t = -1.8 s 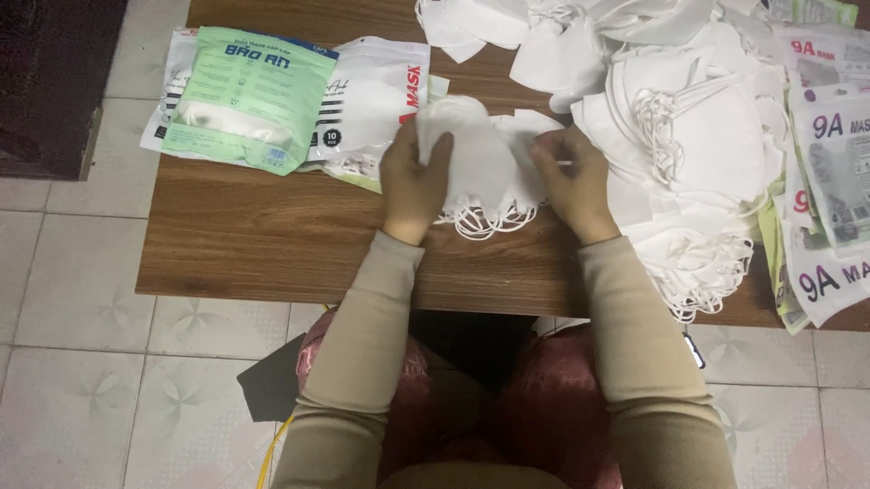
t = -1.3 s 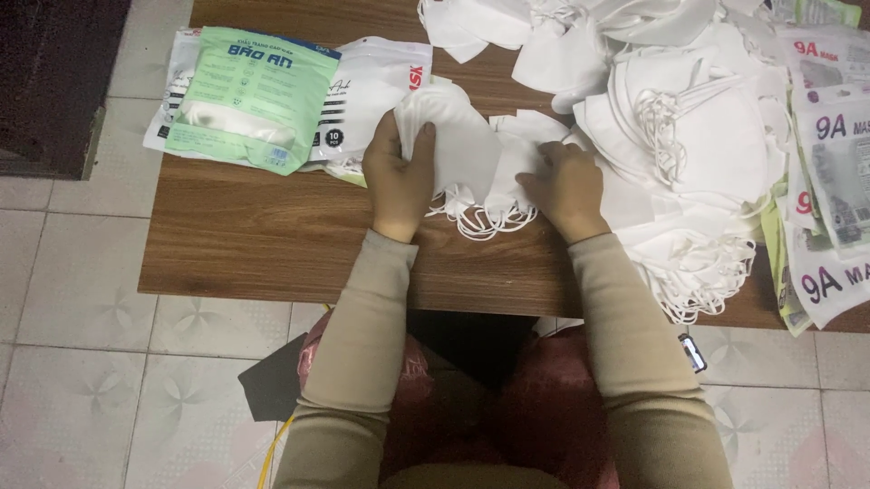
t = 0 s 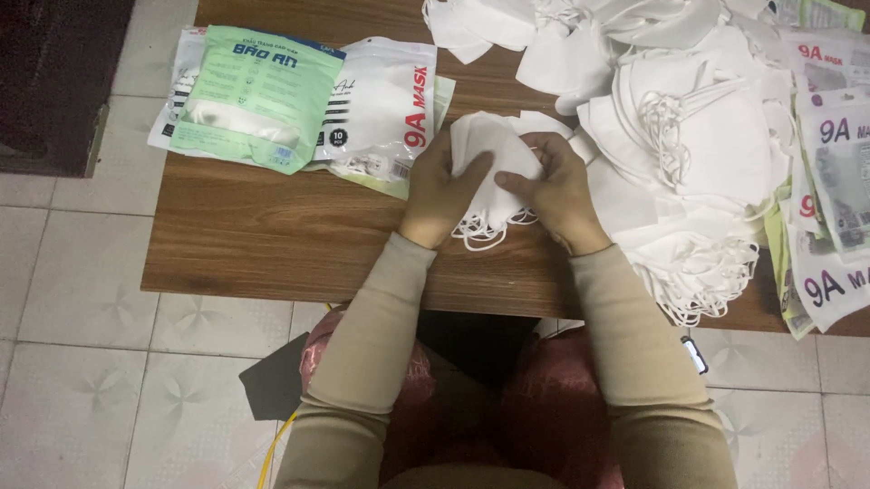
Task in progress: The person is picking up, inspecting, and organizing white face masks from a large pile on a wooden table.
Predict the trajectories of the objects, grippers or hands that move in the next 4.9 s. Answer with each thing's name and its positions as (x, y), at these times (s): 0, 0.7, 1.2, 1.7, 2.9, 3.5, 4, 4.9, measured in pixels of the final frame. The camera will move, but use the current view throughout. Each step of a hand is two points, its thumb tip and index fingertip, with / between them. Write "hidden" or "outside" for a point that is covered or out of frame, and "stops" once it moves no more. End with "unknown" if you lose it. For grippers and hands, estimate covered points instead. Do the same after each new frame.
stack of white face masks: (489, 166) (441, 139) (455, 154) (490, 166) (493, 164) (492, 163) (496, 163) (518, 166)
fanned stack of white face masks: (541, 125) (514, 162) (546, 143) (536, 152) (546, 156) (545, 152) (549, 153) (541, 139)
left hand: (489, 148)/(475, 128) (418, 129)/(429, 108) (446, 130)/(450, 121) (460, 128)/(477, 129) (454, 140)/(466, 141) (458, 134)/(467, 131) (456, 126)/(470, 134) (474, 145)/(473, 137)
right hand: (491, 172)/(514, 140) (504, 171)/(516, 150) (587, 142)/(592, 119) (563, 148)/(562, 130) (572, 145)/(580, 136) (567, 137)/(572, 133) (574, 139)/(581, 135) (573, 144)/(573, 142)

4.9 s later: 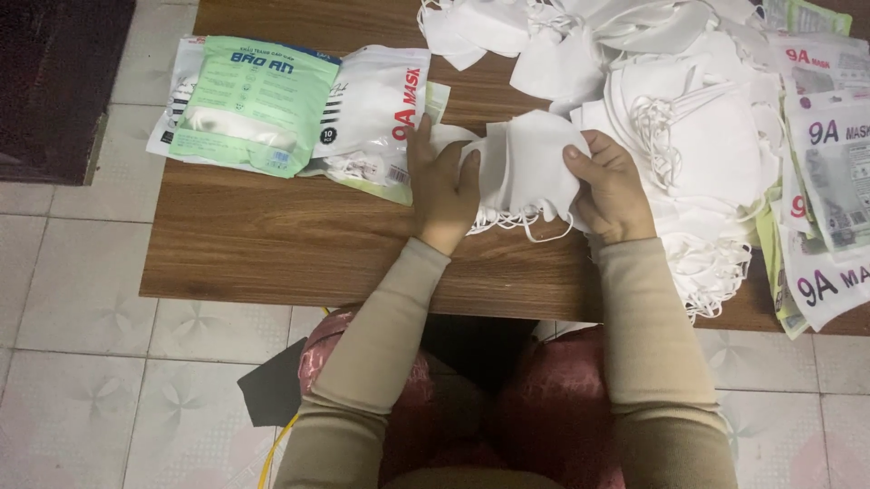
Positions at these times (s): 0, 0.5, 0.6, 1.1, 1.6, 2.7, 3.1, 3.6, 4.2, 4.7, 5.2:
stack of white face masks: (514, 168) (506, 171) (503, 174) (480, 165) (412, 122) (439, 147) (440, 150) (455, 156) (489, 160) (381, 113) (385, 112)
white face mask: hidden hidden hidden hidden (457, 175) (560, 142) (551, 150) (553, 127) hidden hidden hidden
left hand: (470, 148)/(469, 140) (480, 141)/(486, 143) (488, 153)/(484, 139) (455, 152)/(414, 85) (379, 125)/(384, 100) (416, 128)/(422, 111) (417, 128)/(424, 113) (437, 134)/(442, 121) (479, 146)/(476, 127) (354, 120)/(342, 97) (358, 121)/(354, 98)
right hand: (567, 147)/(567, 145) (531, 151)/(535, 151) (521, 155)/(525, 152) (521, 145)/(527, 118) (467, 194)/(495, 157) (592, 138)/(603, 125) (592, 134)/(596, 125) (598, 124)/(598, 114) (528, 147)/(526, 144) (461, 198)/(462, 188) (439, 209)/(442, 173)

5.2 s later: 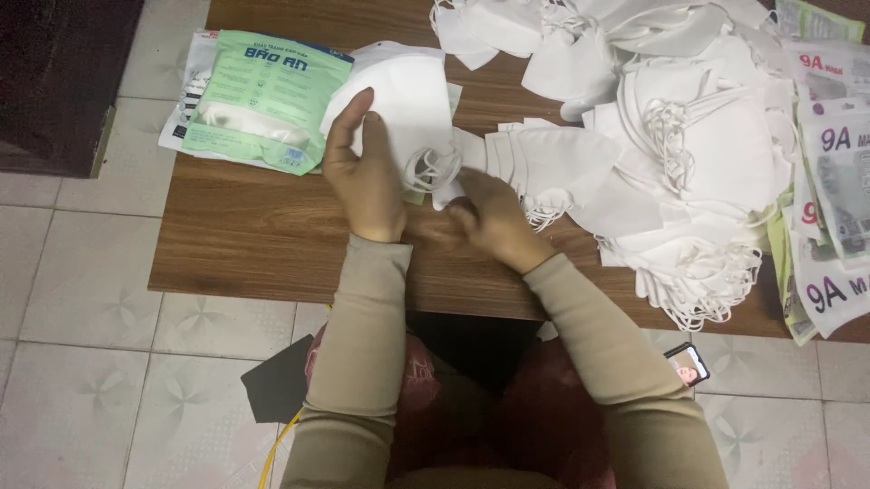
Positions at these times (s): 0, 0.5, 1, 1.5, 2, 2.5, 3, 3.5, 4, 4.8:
stack of white face masks: (400, 111) (409, 130) (471, 165) (444, 145) (415, 129) (400, 124) (433, 141) (477, 177) (467, 168) (465, 170)
white face mask: (462, 163) (538, 122) hidden hidden hidden hidden hidden hidden hidden hidden
white face mask: hidden (464, 179) (462, 177) (461, 176) (460, 175) (473, 189) (568, 132) hidden hidden hidden
left hand: (372, 119)/(369, 96) (384, 119)/(383, 98) (467, 132)/(470, 145) (413, 129)/(410, 103) (381, 121)/(383, 99) (366, 117)/(362, 96) (401, 115)/(408, 108) (460, 146)/(453, 137) (439, 143)/(446, 132) (443, 139)/(446, 127)
right hand: (449, 210)/(451, 173) (609, 131)/(612, 105) (498, 183)/(488, 168) (499, 169)/(495, 163) (454, 203)/(452, 192) (505, 165)/(510, 165) (628, 124)/(629, 126) (534, 162)/(526, 161) (584, 182)/(622, 131) (563, 176)/(575, 156)

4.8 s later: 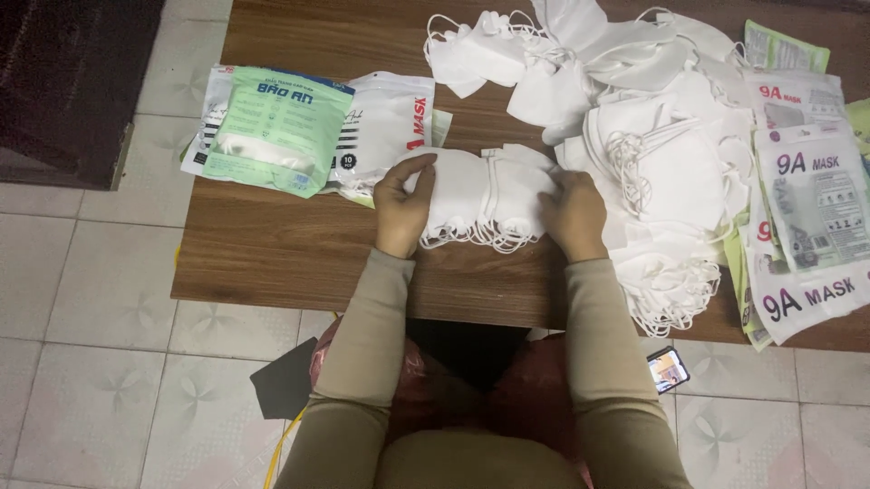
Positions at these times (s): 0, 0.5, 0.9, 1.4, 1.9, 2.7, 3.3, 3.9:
stack of white face masks: (451, 193) (452, 192) (467, 211) (448, 192) (447, 191) (451, 195) (459, 197) (444, 191)
white face mask: (527, 187) (525, 184) (496, 220) hidden hidden hidden hidden hidden
left hand: (432, 166)/(434, 155) (437, 161)/(442, 159) (430, 155)/(462, 168) (421, 164)/(426, 155) (412, 166)/(419, 152) (433, 165)/(436, 155) (434, 166)/(439, 162) (412, 156)/(418, 152)
right hand: (543, 194)/(553, 176) (540, 197)/(546, 187) (507, 223)/(510, 211) (521, 193)/(543, 169) (522, 206)/(551, 166) (568, 180)/(568, 177) (530, 186)/(547, 170) (543, 196)/(554, 182)

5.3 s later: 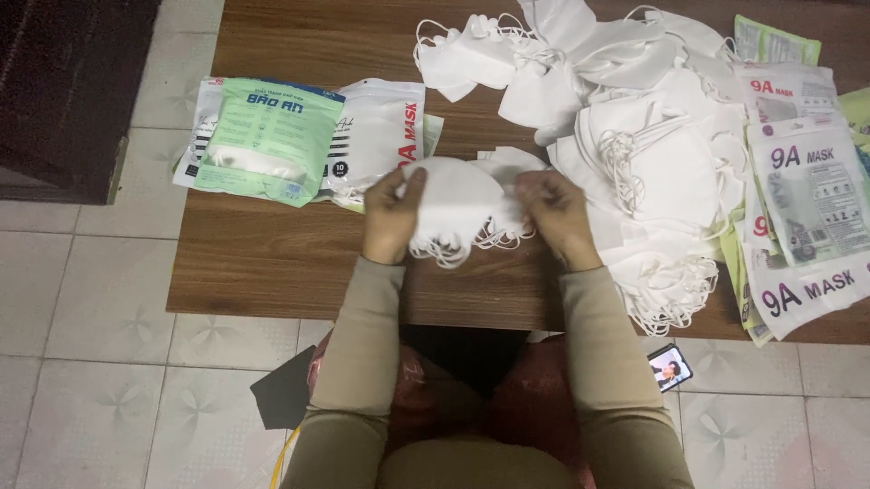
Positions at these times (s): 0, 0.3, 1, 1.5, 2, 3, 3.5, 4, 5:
stack of white face masks: (451, 204) (433, 189) (431, 190) (456, 199) (457, 204) (449, 199) (480, 216) (500, 209) (436, 188)
white face mask: hidden hidden hidden hidden hidden (557, 174) (489, 213) hidden hidden
left hand: (425, 170)/(432, 168) (387, 161)/(397, 162) (401, 160)/(404, 158) (419, 168)/(426, 168) (432, 172)/(434, 172) (426, 169)/(428, 169) (462, 179)/(462, 177) (472, 171)/(473, 164) (399, 161)/(406, 154)
right hand: (518, 180)/(521, 174) (517, 203)/(539, 170) (543, 180)/(552, 176) (511, 190)/(520, 176) (486, 203)/(496, 186) (600, 169)/(592, 169) (517, 193)/(515, 196) (603, 159)/(597, 162) (539, 192)/(555, 176)

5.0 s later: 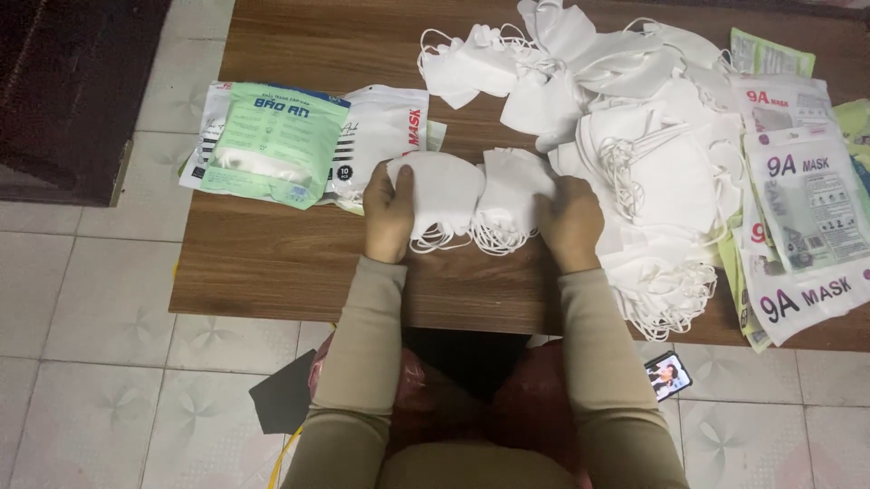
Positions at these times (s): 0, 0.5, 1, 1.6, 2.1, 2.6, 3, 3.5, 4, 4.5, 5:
stack of white face masks: (440, 193) (460, 201) (446, 193) (433, 188) (424, 184) (457, 203) (454, 197) (447, 191) (449, 201) (460, 217) (470, 218)
left hand: (404, 165)/(412, 159) (429, 171)/(436, 167) (421, 168)/(425, 159) (395, 160)/(405, 157) (393, 160)/(396, 153) (421, 169)/(435, 170) (434, 176)/(434, 166) (413, 174)/(417, 148) (432, 174)/(443, 167) (439, 166)/(460, 175) (453, 190)/(454, 177)
right hand: (541, 198)/(557, 182) (514, 191)/(516, 187) (509, 191)/(527, 180) (514, 214)/(542, 176) (533, 191)/(546, 184) (478, 220)/(486, 204) (505, 200)/(515, 185) (529, 199)/(539, 183) (560, 187)/(564, 172) (552, 195)/(553, 184) (534, 187)/(540, 180)

